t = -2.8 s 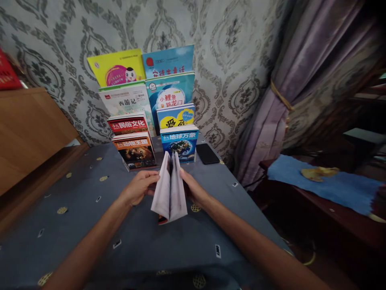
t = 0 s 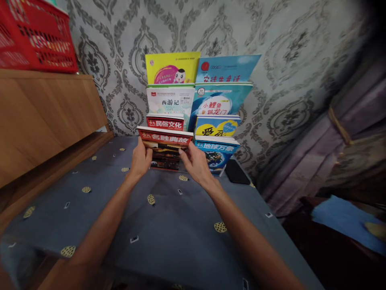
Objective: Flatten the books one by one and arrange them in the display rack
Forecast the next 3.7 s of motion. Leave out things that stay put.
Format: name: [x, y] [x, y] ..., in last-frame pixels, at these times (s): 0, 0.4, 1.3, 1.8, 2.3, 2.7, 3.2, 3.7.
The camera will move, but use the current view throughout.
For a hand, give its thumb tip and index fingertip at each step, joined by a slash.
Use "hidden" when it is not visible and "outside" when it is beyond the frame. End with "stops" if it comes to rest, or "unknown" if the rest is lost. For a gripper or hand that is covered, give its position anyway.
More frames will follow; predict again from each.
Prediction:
left hand: [149, 148]/[150, 139] [149, 146]/[151, 138] [146, 149]/[150, 146] [146, 152]/[150, 148] [148, 152]/[152, 147] [152, 142]/[148, 122] stops
right hand: [180, 149]/[177, 148] [181, 149]/[178, 143] [181, 151]/[177, 148] [180, 153]/[175, 147] [180, 154]/[176, 148] [179, 155]/[178, 142] [179, 157]/[176, 145] [178, 160]/[178, 149]

